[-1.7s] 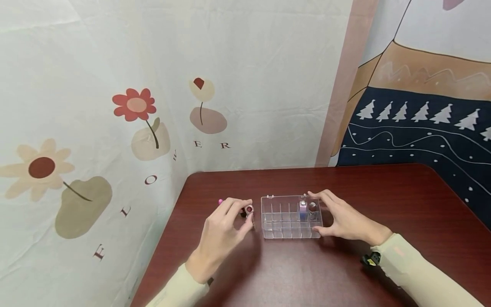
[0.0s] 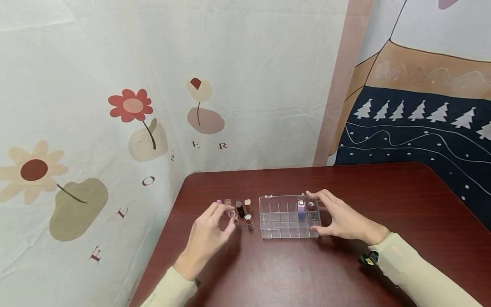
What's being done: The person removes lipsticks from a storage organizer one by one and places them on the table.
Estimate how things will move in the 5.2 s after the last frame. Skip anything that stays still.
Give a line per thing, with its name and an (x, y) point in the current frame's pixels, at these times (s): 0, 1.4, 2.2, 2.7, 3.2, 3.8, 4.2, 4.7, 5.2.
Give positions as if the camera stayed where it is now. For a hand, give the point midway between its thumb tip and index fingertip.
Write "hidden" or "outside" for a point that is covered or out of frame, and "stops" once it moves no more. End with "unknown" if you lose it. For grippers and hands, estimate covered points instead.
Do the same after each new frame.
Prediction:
left hand: (225, 215) (232, 217) (229, 215) (234, 211) (249, 210) (278, 209) (290, 207) (296, 207) (297, 207)

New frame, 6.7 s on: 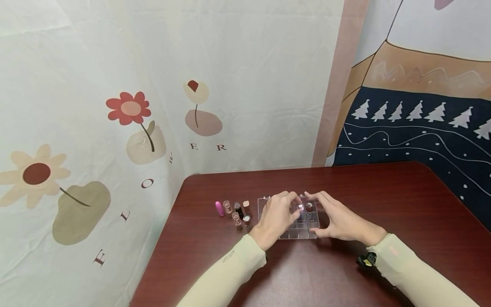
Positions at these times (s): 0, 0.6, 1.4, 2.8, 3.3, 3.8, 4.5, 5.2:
pink and blue gradient lipstick: (302, 211) (302, 209) (302, 207) (277, 206) (255, 204) (237, 204) (226, 207) (224, 212)
left hand: (294, 208) (293, 204) (294, 203) (269, 203) (246, 201) (228, 200) (216, 204) (215, 210)

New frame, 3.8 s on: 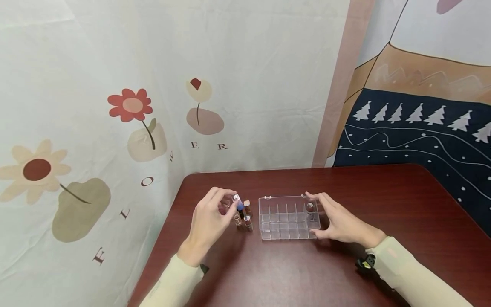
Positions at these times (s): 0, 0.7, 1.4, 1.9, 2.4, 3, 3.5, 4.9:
pink and blue gradient lipstick: (239, 203) (227, 206) (225, 210) (227, 216) (227, 218) stops
left hand: (230, 199) (218, 203) (216, 209) (218, 215) (218, 216) (218, 216) (218, 217) (238, 212)

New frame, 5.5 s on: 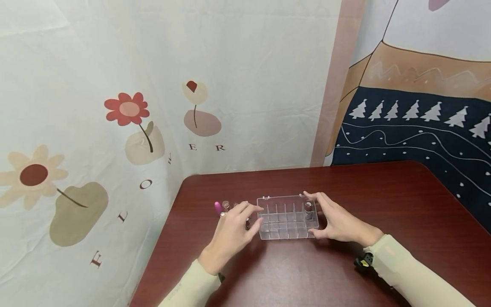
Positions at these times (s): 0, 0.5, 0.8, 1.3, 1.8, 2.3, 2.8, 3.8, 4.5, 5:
shiny silver lipstick: (308, 208) (308, 208) (308, 208) (308, 208) (308, 208) (308, 208) (309, 206) (307, 204) (300, 204) (288, 203)
left hand: (254, 215) (268, 216) (276, 213) (288, 210) (297, 206) (300, 208) (302, 207) (300, 203) (294, 204) (283, 203)

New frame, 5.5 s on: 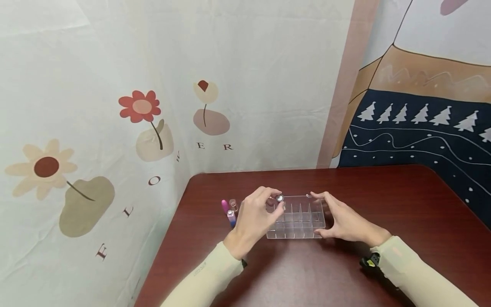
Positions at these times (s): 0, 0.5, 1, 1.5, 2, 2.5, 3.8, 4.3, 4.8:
shiny silver lipstick: (281, 200) (266, 198) (248, 197) (233, 199) (222, 198) (218, 203) (220, 215) stops
left hand: (275, 200) (258, 198) (239, 196) (224, 196) (213, 197) (209, 201) (212, 214) stops

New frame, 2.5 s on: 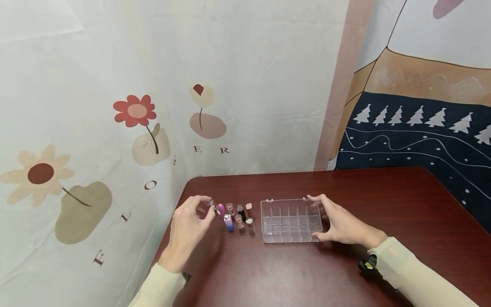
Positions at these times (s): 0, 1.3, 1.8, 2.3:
shiny silver lipstick: (214, 207) (217, 219) stops
left hand: (205, 205) (209, 217) stops

